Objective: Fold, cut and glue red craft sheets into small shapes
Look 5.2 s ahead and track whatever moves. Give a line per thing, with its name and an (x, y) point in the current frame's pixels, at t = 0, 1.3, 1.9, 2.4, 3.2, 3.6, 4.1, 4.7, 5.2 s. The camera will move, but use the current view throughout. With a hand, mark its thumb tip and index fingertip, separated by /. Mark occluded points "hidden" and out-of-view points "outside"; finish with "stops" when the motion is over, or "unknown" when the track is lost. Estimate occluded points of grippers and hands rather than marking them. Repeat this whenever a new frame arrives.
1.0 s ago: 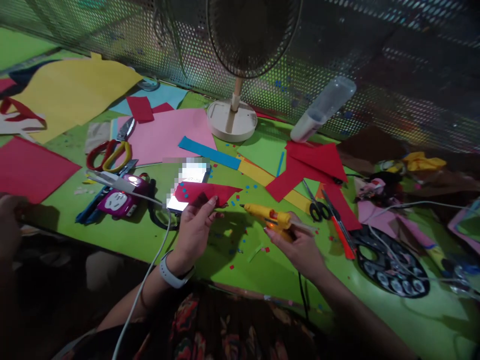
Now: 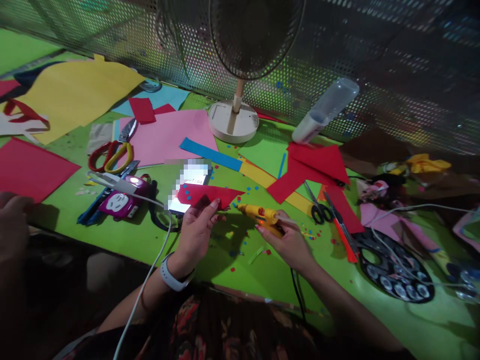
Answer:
yellow hot glue gun: (262, 215) (260, 213) (305, 232) (399, 283) (391, 280) stops
right hand: (261, 227)/(262, 223) (259, 224)/(261, 222) (306, 242)/(304, 221) (388, 289)/(413, 279) (237, 235)/(241, 204) (227, 230)/(230, 200) (239, 217)/(239, 196) (237, 235)/(238, 208) (236, 231)/(238, 203)

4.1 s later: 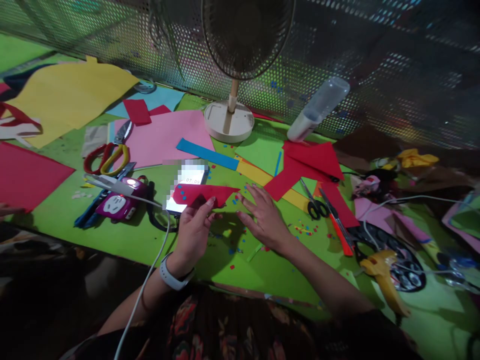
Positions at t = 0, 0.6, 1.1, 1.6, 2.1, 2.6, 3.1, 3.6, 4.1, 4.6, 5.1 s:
right hand: (237, 215)/(237, 195) (235, 233)/(236, 207) (235, 229)/(235, 202) (247, 215)/(243, 194) (239, 217)/(241, 194) (243, 212)/(242, 191) (238, 216)/(233, 197) (236, 214)/(234, 198) (267, 195)/(249, 190) (246, 200)/(242, 202) (245, 198)/(242, 202)

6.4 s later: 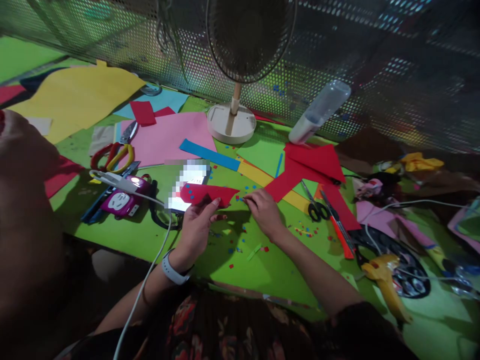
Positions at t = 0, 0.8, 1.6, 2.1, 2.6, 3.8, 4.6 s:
red craft piece with blue dots: (209, 195) (209, 196) (209, 197) (211, 196) (211, 196) (217, 201) (217, 201)
left hand: (219, 201)/(218, 196) (219, 201)/(218, 196) (223, 203)/(221, 195) (223, 204)/(222, 196) (224, 204)/(222, 196) (233, 210)/(233, 204) (233, 211)/(233, 203)

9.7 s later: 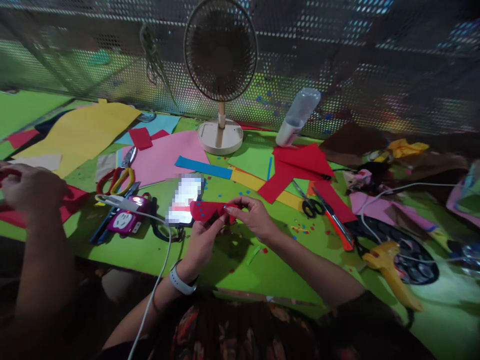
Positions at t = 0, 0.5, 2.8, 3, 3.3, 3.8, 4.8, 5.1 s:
yellow hot glue gun: (385, 261) (385, 261) (385, 261) hidden hidden hidden (258, 228) (257, 227)

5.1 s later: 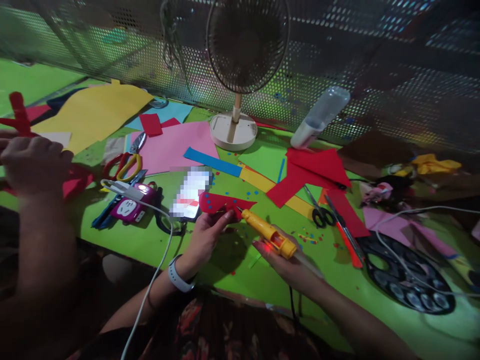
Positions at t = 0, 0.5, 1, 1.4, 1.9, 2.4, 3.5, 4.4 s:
red craft piece with blue dots: (223, 203) (223, 203) (223, 203) (223, 204) (224, 204) (220, 206) (210, 197) (210, 197)
yellow hot glue gun: (271, 235) (271, 235) (270, 234) (270, 234) (270, 234) (270, 235) (390, 282) (390, 282)
left hand: (233, 214)/(233, 209) (233, 214)/(233, 209) (233, 214)/(234, 209) (234, 214)/(233, 209) (234, 214)/(234, 209) (235, 218)/(235, 210) (218, 204)/(214, 199) (216, 203)/(212, 199)

